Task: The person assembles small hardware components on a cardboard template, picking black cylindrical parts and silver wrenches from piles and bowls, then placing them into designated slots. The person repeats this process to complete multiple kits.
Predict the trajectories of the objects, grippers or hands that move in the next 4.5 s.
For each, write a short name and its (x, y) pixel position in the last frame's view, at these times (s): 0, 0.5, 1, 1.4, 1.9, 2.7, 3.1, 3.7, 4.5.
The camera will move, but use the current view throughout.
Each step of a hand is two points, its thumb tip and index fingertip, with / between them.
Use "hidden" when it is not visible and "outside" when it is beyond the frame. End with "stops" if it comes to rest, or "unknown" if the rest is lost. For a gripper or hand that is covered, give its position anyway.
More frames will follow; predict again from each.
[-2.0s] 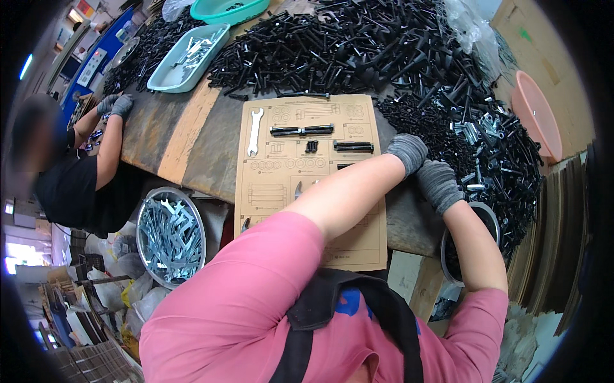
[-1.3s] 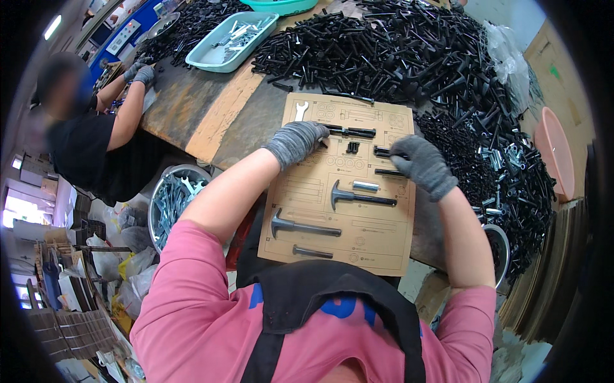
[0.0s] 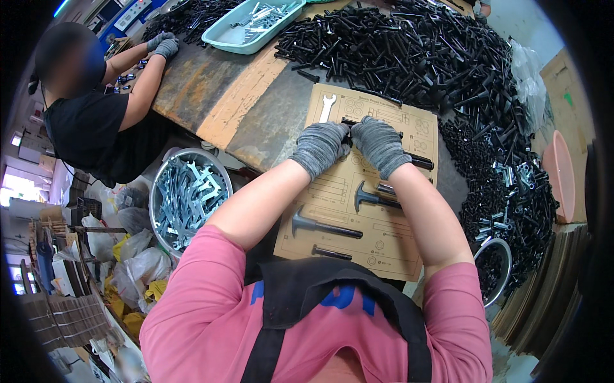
bunch of black washers: hidden hidden hidden hidden hidden hidden (377, 123) (357, 100) (359, 102)
left hand: (346, 149)/(344, 137) (343, 145)/(342, 135) (330, 148)/(326, 130) (308, 140)/(303, 129) (298, 137)/(295, 128) (358, 156)/(359, 138) (376, 126)/(376, 115) (357, 99)/(349, 96) (356, 100)/(352, 95)
right hand: (358, 138)/(358, 135) (368, 136)/(366, 131) (476, 282)/(490, 258) (479, 270)/(484, 255) (480, 268)/(485, 253) (497, 227)/(494, 223) (383, 126)/(375, 117) (359, 106)/(364, 104) (364, 102)/(363, 101)

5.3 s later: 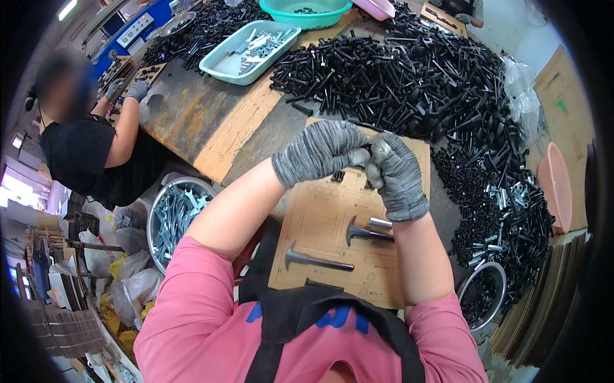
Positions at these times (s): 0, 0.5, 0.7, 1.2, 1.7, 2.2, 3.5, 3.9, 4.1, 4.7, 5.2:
cardboard template with hardware kit: (353, 213) (353, 213) (353, 213) (353, 213) (353, 213) (353, 213) (350, 214) (292, 195) (259, 182) (211, 155) (208, 152)
bunch of short black screws: (338, 176) (338, 176) (338, 176) (338, 176) (338, 176) (338, 176) (336, 175) (279, 157) (247, 147) (205, 120) (200, 120)
bunch of black washers: (347, 136) (344, 136) (344, 136) (344, 136) (352, 138) (345, 143) (347, 142) (297, 127) (267, 120) (228, 100) (222, 100)
left hand: (364, 159)/(366, 149) (336, 72)/(335, 70) outside (319, 123)/(326, 113) (339, 137)/(345, 130) (339, 142)/(338, 137) (272, 284)/(269, 258) (203, 238)/(214, 235) (173, 215)/(183, 212) (140, 172)/(143, 171) (177, 145)/(168, 134)
right hand: (375, 140)/(366, 147) (395, 153)/(390, 148) (395, 147)/(387, 134) (354, 149)/(355, 144) (355, 145)/(355, 139) (349, 144)/(351, 142) (429, 145)/(429, 142) (391, 136)/(391, 129) (360, 126)/(360, 122) (287, 117)/(293, 112) (331, 150)/(329, 144)

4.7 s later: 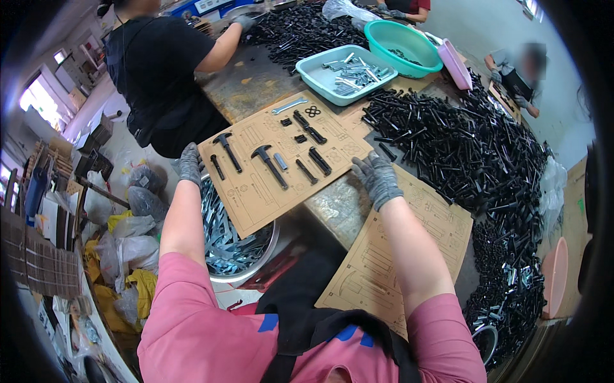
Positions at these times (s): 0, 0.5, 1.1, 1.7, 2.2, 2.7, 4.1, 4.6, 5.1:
cardboard template with hardware kit: (278, 157) (298, 160) stops
bunch of short black screws: (286, 122) (300, 124) stops
bunch of black washers: (313, 111) (327, 114) stops
pair of black hex bolts: hidden hidden hidden hidden (474, 183) (456, 224) (441, 223) (441, 219) (434, 225)
left hand: (192, 143)/(195, 143) (262, 136)/(254, 120) (413, 242)/(418, 217) (412, 243)/(417, 218) (411, 241)/(417, 217) (442, 201)/(451, 197) (404, 216)/(409, 204) stops
right hand: (370, 153)/(372, 148) (401, 197)/(398, 190) (461, 206)/(466, 187) (457, 189)/(456, 181) (465, 195)/(467, 189) (446, 226)/(445, 223) (434, 222)/(437, 214) (441, 215)/(446, 208) (427, 229)/(430, 216)

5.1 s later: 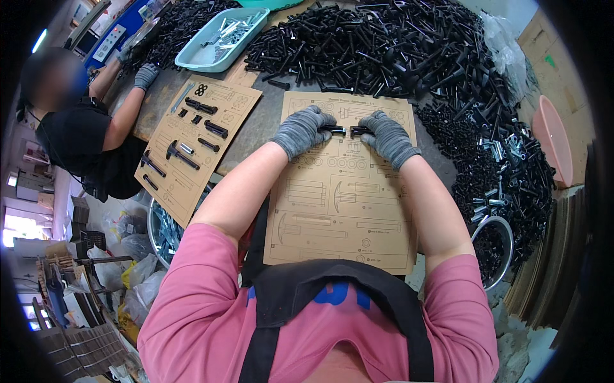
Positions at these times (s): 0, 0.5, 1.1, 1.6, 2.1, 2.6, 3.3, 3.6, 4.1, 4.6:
black T-handle bolt: hidden hidden hidden hidden hidden (403, 158) (362, 196) stops
black T-handle bolt: hidden hidden hidden hidden hidden (430, 133) (447, 182) (418, 199) (307, 217) (305, 229)
left hand: (327, 135)/(332, 123) (326, 134)/(331, 116) (357, 165)/(356, 159) (356, 168)/(356, 162) (356, 169)/(356, 163) (356, 160)/(357, 149) (348, 200)/(351, 188) (350, 201)/(355, 175) (291, 219)/(298, 201) (282, 229)/(286, 217)
right hand: (363, 137)/(362, 122) (362, 137)/(364, 120) (470, 116)/(465, 109) (450, 89)/(444, 86) (447, 81)/(447, 75) (410, 135)/(413, 133) (428, 177)/(428, 177) (421, 183)/(414, 184) (342, 224)/(342, 212) (348, 238)/(349, 230)

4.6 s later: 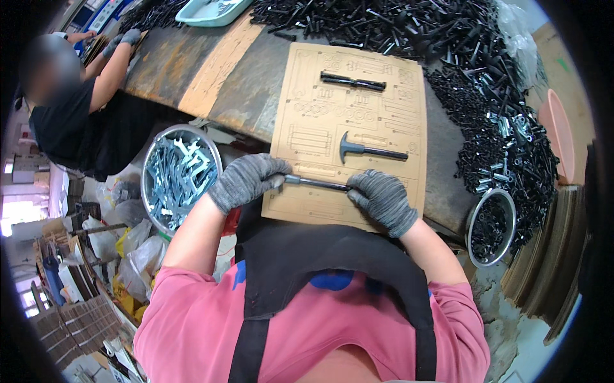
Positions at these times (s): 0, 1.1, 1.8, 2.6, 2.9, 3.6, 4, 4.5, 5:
silver metal sleeve: hidden (492, 101) (370, 139) stops
left hand: (281, 181)/(287, 169) (272, 157)/(271, 145) (280, 154)/(280, 143) (280, 142)/(281, 133) (284, 141)/(285, 131) (284, 138)/(286, 130) (288, 136)/(289, 127) (299, 131)/(300, 123) (428, 99)/(435, 63)
right hand: (352, 194)/(353, 186) (484, 102)/(492, 96) (373, 143)/(374, 136) (520, 164)/(514, 153) (512, 166)/(510, 153) (508, 173)/(509, 157) (513, 142)/(518, 142) (498, 112)/(501, 107) (466, 90)/(463, 84)

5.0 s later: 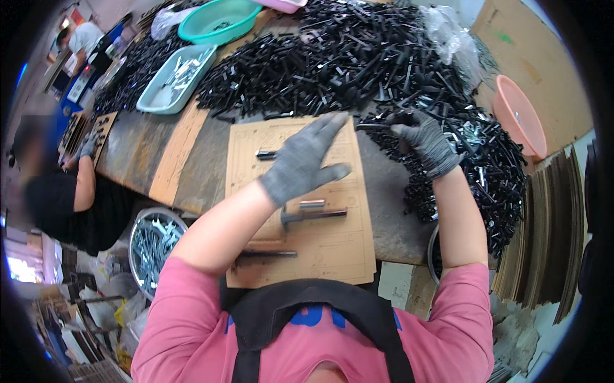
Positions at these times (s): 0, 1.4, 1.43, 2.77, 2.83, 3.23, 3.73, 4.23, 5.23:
pair of black hex bolts: (376, 125) (336, 163) (336, 163) (331, 169) stops
black hex bolt: hidden hidden hidden (323, 219) (303, 240) (275, 267) (281, 270) (277, 271) hidden
left hand: (347, 156)/(346, 119) (330, 171)/(331, 156) (331, 171)/(332, 156) (284, 184)/(285, 167) (269, 196)/(269, 179) (258, 278)/(257, 262) (260, 277)/(262, 264) (238, 254)/(237, 238) (386, 164)/(386, 147)
right hand: (392, 129)/(391, 122) (360, 185)/(362, 162) (364, 183)/(367, 160) (325, 232)/(325, 217) (306, 250)/(304, 237) (290, 272)/(290, 262) (304, 270)/(304, 264) (301, 254)/(302, 244) (399, 163)/(397, 143)

